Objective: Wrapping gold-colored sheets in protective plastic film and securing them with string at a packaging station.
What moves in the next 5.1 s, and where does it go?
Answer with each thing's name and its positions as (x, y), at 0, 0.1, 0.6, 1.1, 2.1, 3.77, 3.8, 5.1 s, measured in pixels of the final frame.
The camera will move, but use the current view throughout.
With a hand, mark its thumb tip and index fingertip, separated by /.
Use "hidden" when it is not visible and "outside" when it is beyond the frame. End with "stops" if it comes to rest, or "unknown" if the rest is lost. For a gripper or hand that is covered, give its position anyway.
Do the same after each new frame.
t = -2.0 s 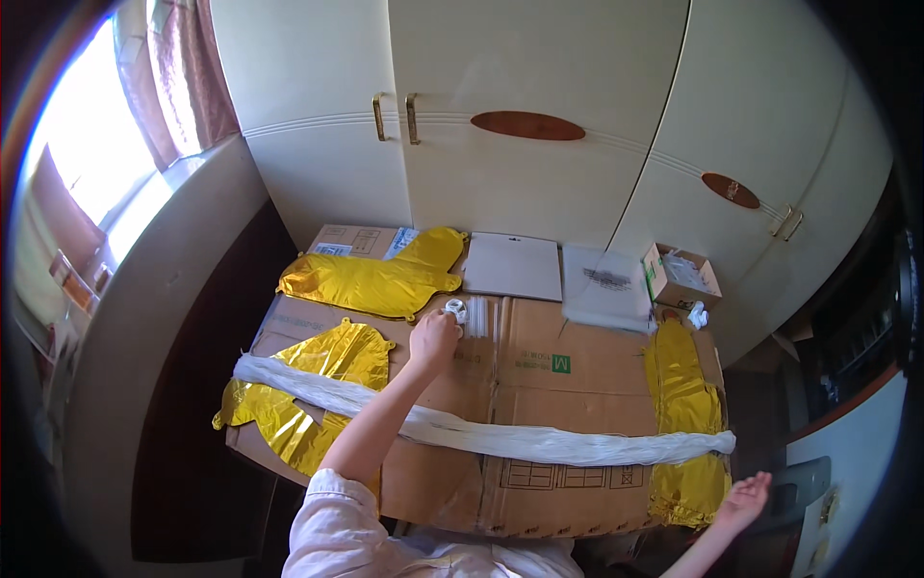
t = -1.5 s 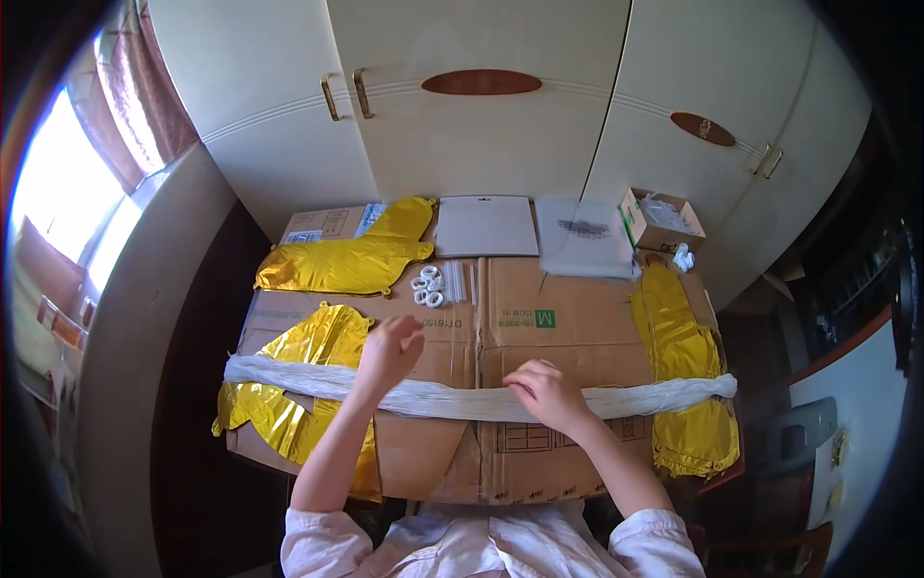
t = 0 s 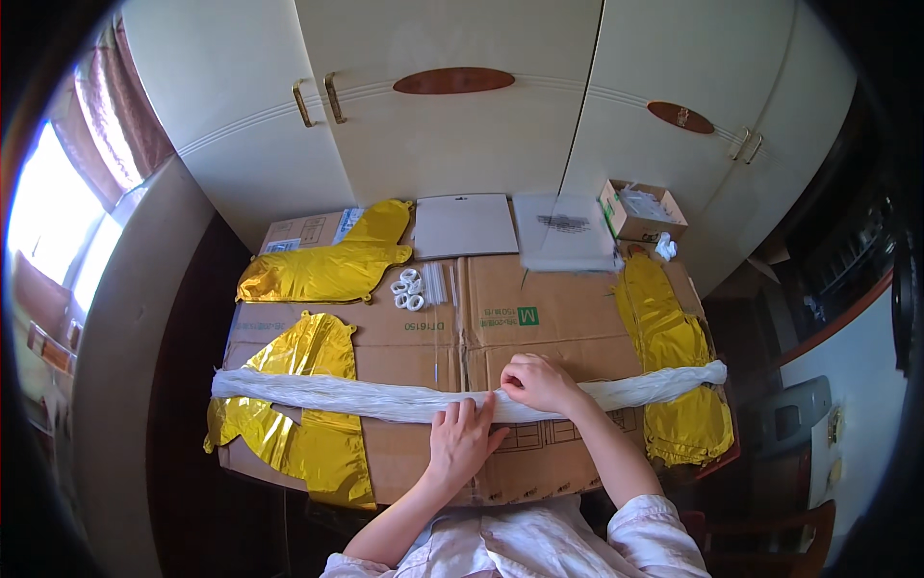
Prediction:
white string wound into a small coil: (500, 389) (498, 387) (518, 384) (523, 415) (477, 390) (438, 452) (439, 458) (459, 470)
left hand: (503, 430)/(490, 395) (503, 431)/(491, 396) (498, 432)/(489, 406) (528, 440)/(528, 434) (363, 422)/(368, 433) (410, 455)/(416, 456) (419, 454)/(423, 455) (451, 479)/(459, 475)
right hand: (507, 383)/(511, 381) (505, 381)/(510, 377) (532, 387)/(529, 376) (509, 427)/(486, 391) (713, 321)/(705, 313) (466, 477)/(466, 472) (467, 484)/(467, 479) (479, 498)/(482, 493)

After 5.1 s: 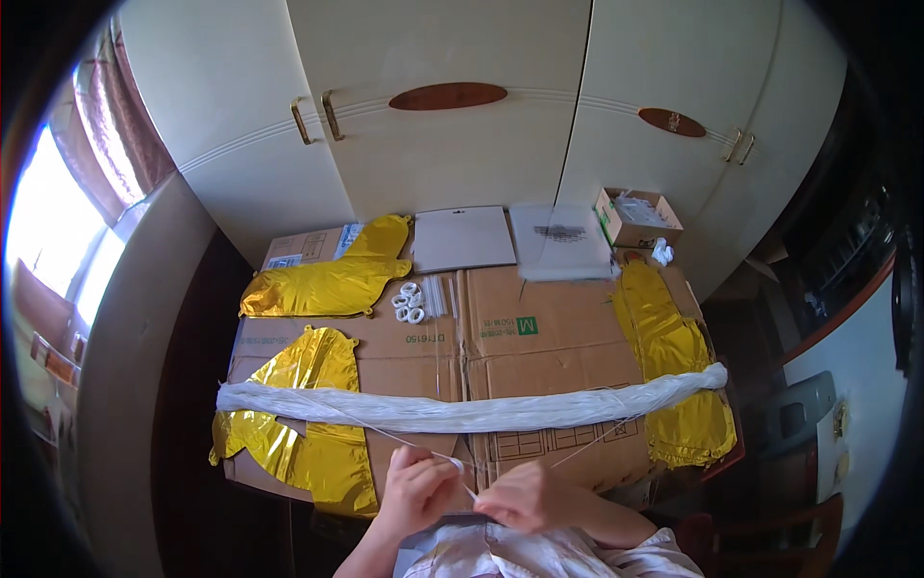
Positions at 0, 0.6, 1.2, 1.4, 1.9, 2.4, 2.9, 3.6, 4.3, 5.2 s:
white string wound into a small coil: (462, 477) (473, 498) (482, 492) (462, 477) (475, 498) (472, 465) (477, 462) (465, 454) (474, 479) (474, 477)
left hand: (454, 486)/(462, 482) (455, 509)/(466, 508) (467, 493)/(473, 487) (464, 498)/(475, 489) (464, 507)/(478, 503) (468, 485)/(482, 464) (476, 481)/(481, 465) (467, 466)/(476, 455) (472, 493)/(481, 483) (466, 481)/(460, 471)
right hand: (482, 504)/(485, 499) (487, 507)/(488, 500) (491, 504)/(489, 499) (486, 502)/(486, 497) (485, 487)/(486, 481) (480, 476)/(482, 469) (483, 467)/(487, 461) (477, 455)/(465, 460) (487, 485)/(476, 474) (486, 481)/(489, 472)

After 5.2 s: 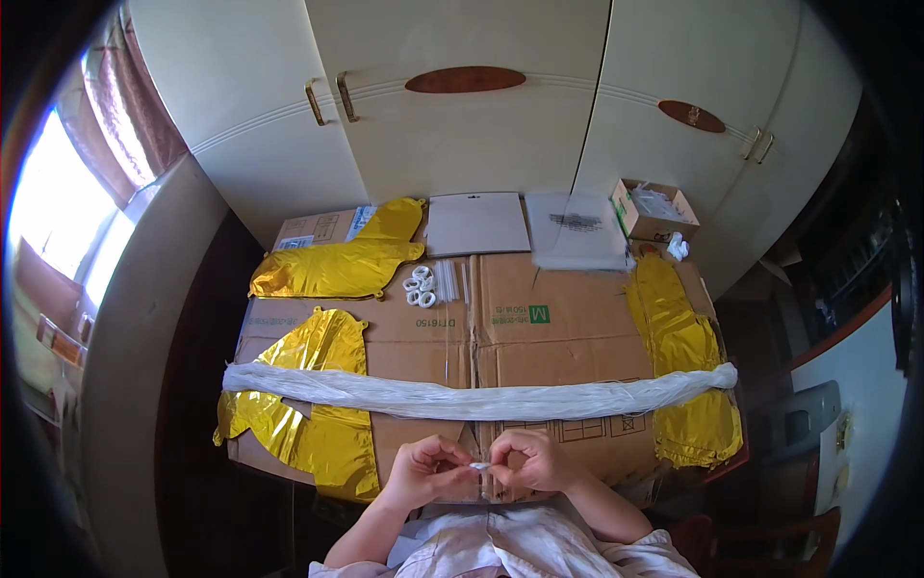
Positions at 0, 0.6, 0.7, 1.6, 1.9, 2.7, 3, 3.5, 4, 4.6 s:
white string wound into a small coil: (479, 465) (403, 295) stops
left hand: (471, 469)/(465, 458) (401, 300)/(402, 297) (402, 302)/(404, 299) (399, 293)/(398, 285) (399, 293)/(397, 287) (436, 385)/(436, 363) (466, 430)/(456, 396) (470, 429)/(458, 392) stops
right hand: (492, 470)/(495, 461) (498, 479)/(495, 451) (499, 480)/(497, 453) (493, 462)/(486, 444) (494, 461)/(488, 447) (475, 381)/(476, 378) (466, 384)/(468, 383) (470, 387)/(471, 383) (471, 386)/(471, 382) (481, 386)/(479, 381)

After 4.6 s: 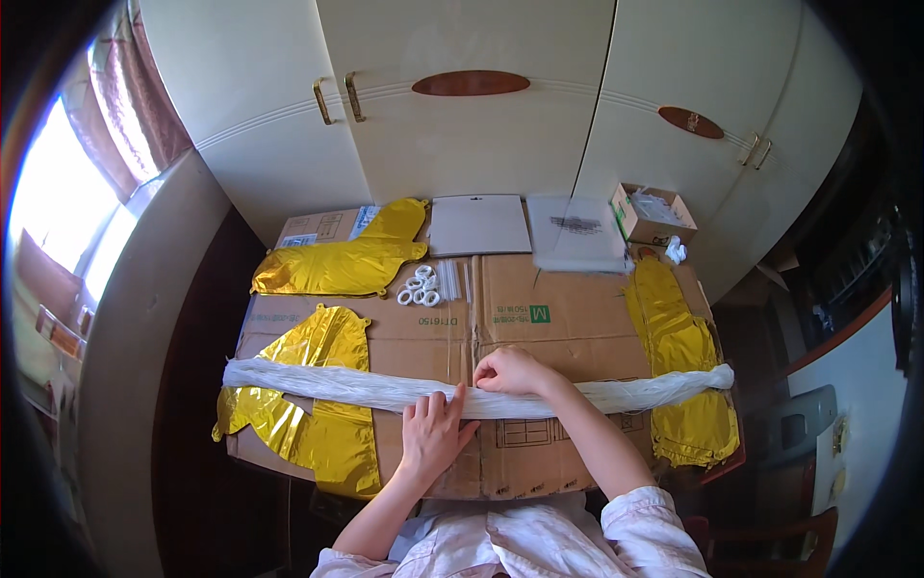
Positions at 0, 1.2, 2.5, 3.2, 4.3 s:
white string wound into a small coil: (474, 384) (474, 383) (545, 421) (457, 457) (499, 443)
left hand: (473, 424)/(462, 386) (478, 421)/(468, 386) (521, 435)/(517, 414) (435, 455)/(439, 465) (456, 448)/(469, 451)
right hand: (480, 385)/(478, 380) (478, 382)/(483, 381) (566, 419)/(567, 417) (472, 466)/(456, 458) (518, 441)/(508, 443)

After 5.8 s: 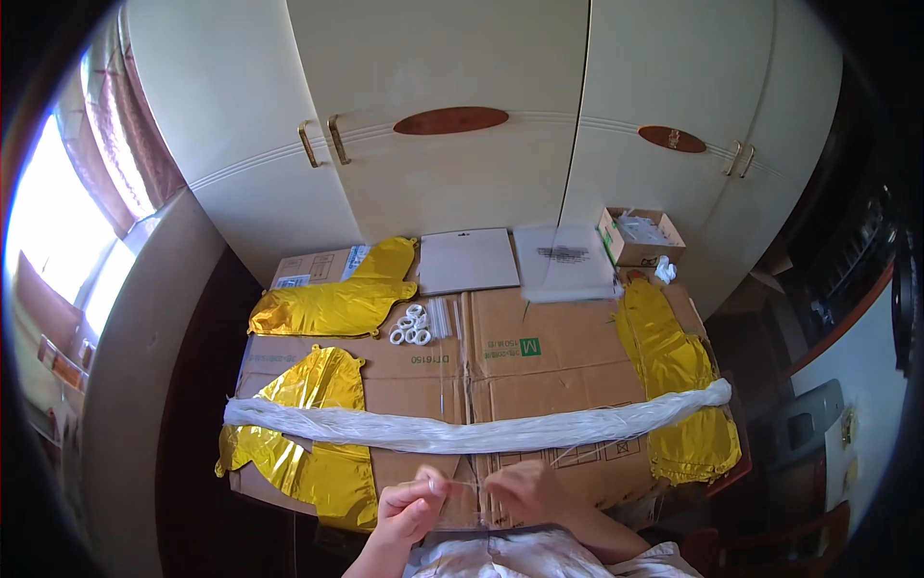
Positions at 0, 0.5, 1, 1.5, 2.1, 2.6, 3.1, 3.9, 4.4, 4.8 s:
white string wound into a small coil: (459, 484) (480, 507) (452, 497) (471, 530) (457, 510) (480, 519) (470, 490) (475, 481) (479, 485) (471, 477)
left hand: (441, 504)/(454, 501) (456, 509)/(468, 500) (455, 512)/(465, 506) (456, 525)/(469, 517) (464, 525)/(467, 517) (469, 525)/(478, 517) (463, 503)/(473, 494) (472, 498)/(479, 485) (475, 496)/(482, 486) (471, 488)/(478, 482)
right hand: (491, 499)/(493, 493) (494, 513)/(491, 506) (481, 517)/(482, 512) (488, 509)/(488, 505) (482, 523)/(481, 517) (483, 509)/(483, 504) (485, 506)/(481, 502) (479, 486)/(481, 476) (481, 475)/(479, 470) (480, 471)/(475, 469)

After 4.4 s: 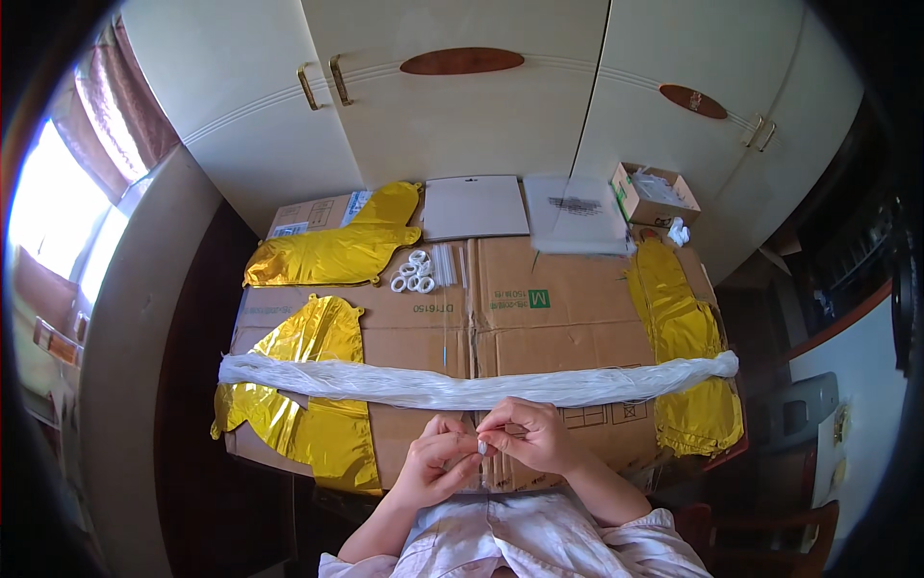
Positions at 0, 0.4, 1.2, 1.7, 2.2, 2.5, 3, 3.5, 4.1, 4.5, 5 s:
white string wound into a small coil: (482, 447) (474, 438) (467, 418) (473, 439) (478, 446) (475, 446) (469, 438) (471, 421) (396, 278) (403, 271) (405, 271)
left hand: (478, 459)/(485, 448) (474, 450)/(481, 444) (463, 431)/(477, 414) (476, 445)/(478, 434) (480, 458)/(476, 447) (477, 455)/(462, 439) (468, 443)/(462, 433) (465, 427)/(462, 421) (394, 284)/(388, 282) (399, 272)/(394, 269) (396, 270)/(396, 266)
right hand: (484, 436)/(483, 430) (483, 432)/(478, 430) (479, 434)/(467, 426) (482, 442)/(467, 429) (486, 448)/(479, 435) (486, 443)/(481, 437) (482, 433)/(480, 427) (479, 421)/(476, 416) (486, 405)/(474, 396) (488, 412)/(478, 404) (498, 396)/(493, 388)

